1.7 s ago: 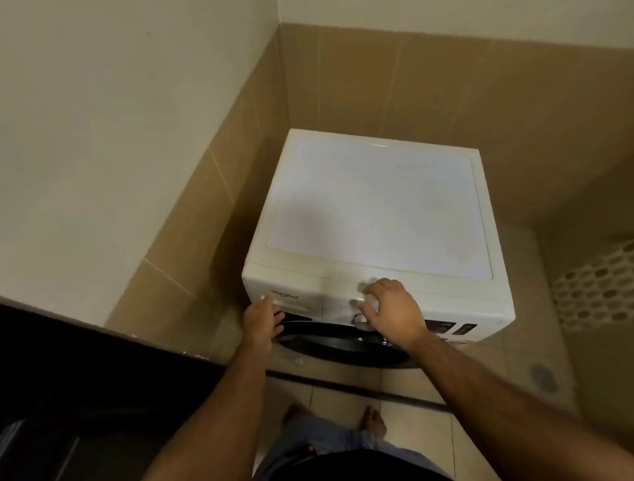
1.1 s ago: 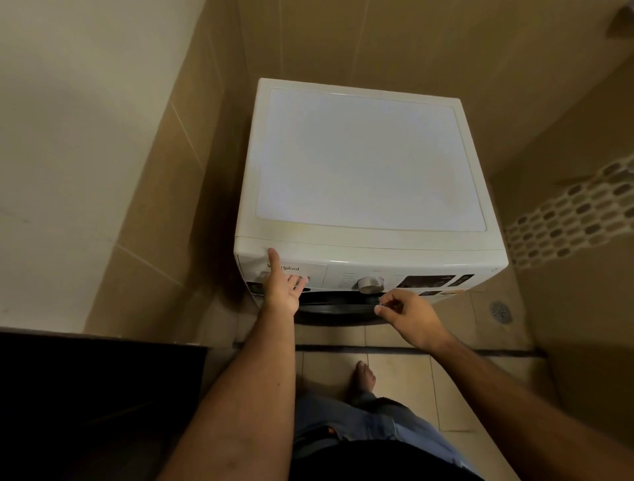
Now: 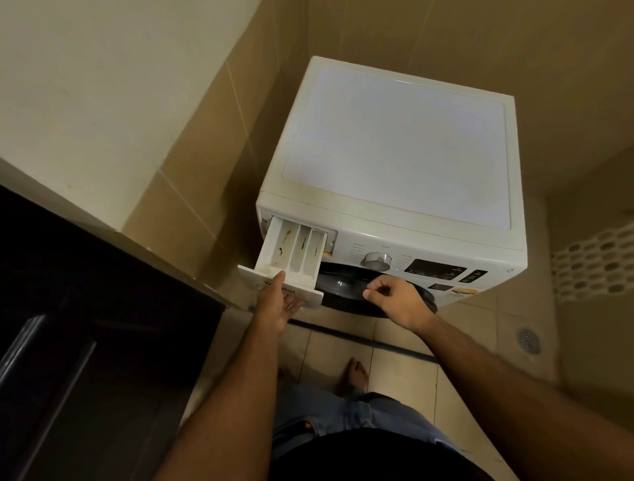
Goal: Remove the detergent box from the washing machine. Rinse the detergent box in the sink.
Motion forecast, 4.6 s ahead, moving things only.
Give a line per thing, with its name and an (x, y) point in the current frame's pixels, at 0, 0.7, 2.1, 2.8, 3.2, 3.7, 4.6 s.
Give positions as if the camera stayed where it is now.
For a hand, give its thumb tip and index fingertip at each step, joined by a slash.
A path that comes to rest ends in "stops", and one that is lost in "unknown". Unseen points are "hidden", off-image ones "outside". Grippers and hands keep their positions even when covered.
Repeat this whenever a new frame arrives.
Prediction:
white plastic detergent drawer: (289, 258) (288, 257) (281, 278) (285, 255) (379, 214) (625, 272) outside
left hand: (286, 275)/(283, 281) (289, 278)/(285, 287) (272, 327)/(275, 322) (260, 303)/(262, 299) (327, 235)/(327, 222) (551, 262)/(554, 248) outside
right hand: (363, 292)/(366, 292) (315, 258)/(323, 243) (301, 293)/(321, 260) (302, 277)/(316, 254) (392, 246)/(412, 232) (630, 309)/outside outside

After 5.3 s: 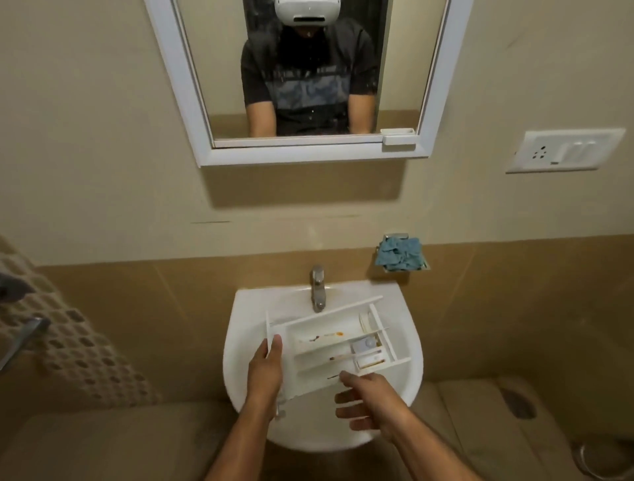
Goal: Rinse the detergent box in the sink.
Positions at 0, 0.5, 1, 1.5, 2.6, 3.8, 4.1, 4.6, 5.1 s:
white plastic detergent drawer: (329, 348) (324, 348) (330, 342) (333, 339) (338, 336) (333, 332) (320, 334) (323, 334) (333, 325)
left hand: (276, 335)/(279, 335) (286, 334)/(289, 337) (293, 326)/(297, 338) (298, 318)/(302, 336) (300, 317)/(303, 330) (296, 324)/(294, 330) (286, 322)/(279, 326) (286, 324)/(280, 328) (302, 322)/(304, 325)
right hand: (340, 374)/(341, 384) (343, 336)/(351, 347) (321, 277)/(327, 278) (313, 277)/(314, 272) (318, 277)/(317, 270) (371, 309)/(373, 306) (358, 322)/(360, 324) (362, 326)/(362, 323) (374, 313)/(376, 309)

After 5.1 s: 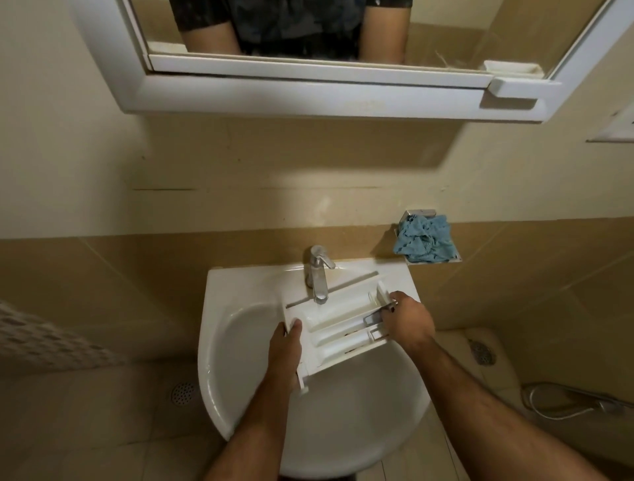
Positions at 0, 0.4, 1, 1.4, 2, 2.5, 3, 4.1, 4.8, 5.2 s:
white plastic detergent drawer: (337, 323) (329, 329) (331, 332) (335, 333) (355, 326) (353, 315) (320, 331) (329, 352) (334, 360) (334, 357)
left hand: (299, 321)/(301, 322) (302, 348)/(296, 334) (291, 345)/(287, 327) (300, 346)/(301, 336) (313, 341)/(318, 328) (323, 332)/(322, 326) (287, 347)/(283, 334) (271, 358)/(286, 381) (294, 327)/(309, 343) (302, 332)/(312, 338)
right hand: (387, 310)/(387, 302) (367, 313)/(370, 299) (306, 339)/(308, 342) (319, 329)/(326, 337) (321, 324)/(320, 327) (352, 307)/(347, 303) (300, 329)/(311, 313) (362, 335)/(361, 333) (345, 321)/(343, 328) (339, 312)/(339, 329)

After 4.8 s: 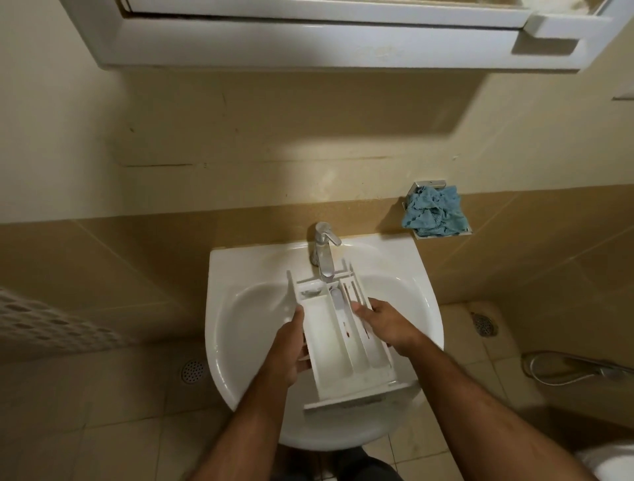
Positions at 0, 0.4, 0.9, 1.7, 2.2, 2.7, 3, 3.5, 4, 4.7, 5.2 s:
white plastic detergent drawer: (342, 337) (342, 334) (344, 322) (345, 333) (332, 319) (328, 304) (330, 301) (323, 301) (310, 313) (328, 310) (317, 308)
left hand: (301, 306)/(316, 321) (309, 310)/(319, 317) (319, 320)/(321, 315) (321, 332)/(328, 327) (322, 336)/(319, 321) (316, 326)/(311, 314) (315, 306)/(307, 305) (307, 319)/(305, 313) (288, 299)/(280, 305) (321, 284)/(294, 288) (269, 308)/(281, 306)
right hand: (353, 299)/(350, 305) (346, 290)/(346, 306) (353, 283)/(352, 285) (356, 296)/(357, 304) (359, 285)/(356, 282) (378, 301)/(390, 287) (381, 295)/(387, 290) (380, 298)/(390, 285) (364, 327)/(356, 328) (364, 346)/(349, 355) (371, 304)/(371, 305)

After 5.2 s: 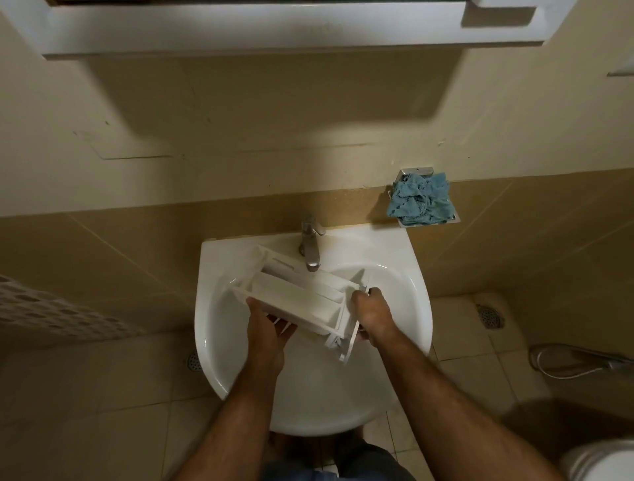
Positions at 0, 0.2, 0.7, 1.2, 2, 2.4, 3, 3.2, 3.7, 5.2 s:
white plastic detergent drawer: (302, 298) (309, 292) (324, 290) (338, 296) (324, 293) (316, 289) (315, 289) (312, 294) (303, 295) (306, 294)
left hand: (254, 298)/(268, 296) (260, 295)/(279, 294) (287, 297)/(301, 298) (298, 302)/(310, 302) (291, 291)/(290, 293) (287, 288)/(288, 291) (285, 284)/(283, 289) (280, 286)/(275, 290) (273, 283)/(267, 290) (276, 295)/(265, 295)
right hand: (355, 294)/(357, 295) (364, 290)/(373, 282) (378, 291)/(392, 277) (389, 301)/(406, 283) (328, 300)/(319, 291) (313, 297)/(301, 283) (307, 301)/(297, 283) (313, 311)/(307, 287) (331, 293)/(333, 297) (327, 279)/(329, 281)

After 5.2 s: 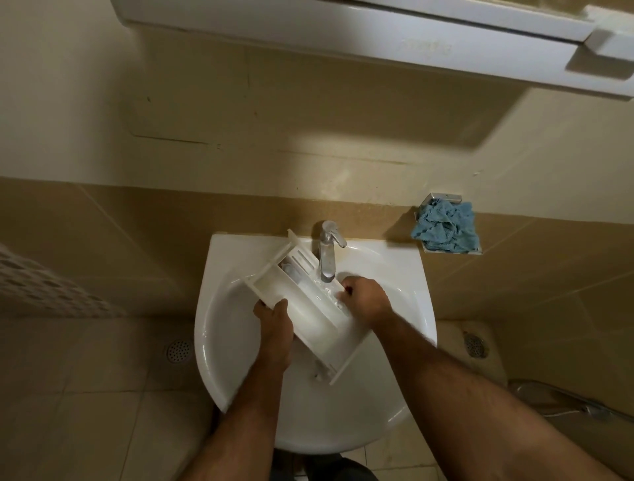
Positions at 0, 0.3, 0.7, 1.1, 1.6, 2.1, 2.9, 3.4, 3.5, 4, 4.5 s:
white plastic detergent drawer: (315, 303) (301, 294) (333, 336) (331, 334) (332, 338) (340, 333) (340, 334) (354, 307) (357, 306) (362, 307) (357, 323)
left hand: (284, 301)/(272, 299) (280, 293)/(258, 286) (302, 306)/(299, 313) (303, 290)/(309, 310) (311, 304)/(314, 304) (315, 305)/(324, 307) (325, 317)/(328, 318) (293, 284)/(295, 278) (293, 284)/(295, 284) (306, 309)/(312, 311) (307, 294)/(314, 289)
right hand: (339, 292)/(340, 294) (354, 297)/(363, 290) (354, 311)/(364, 311) (360, 327)/(359, 325) (358, 331)/(363, 321) (350, 321)/(368, 318) (339, 307)/(364, 305) (365, 317)/(379, 309) (366, 315)/(384, 309) (395, 313)/(388, 303) (416, 277)/(380, 287)

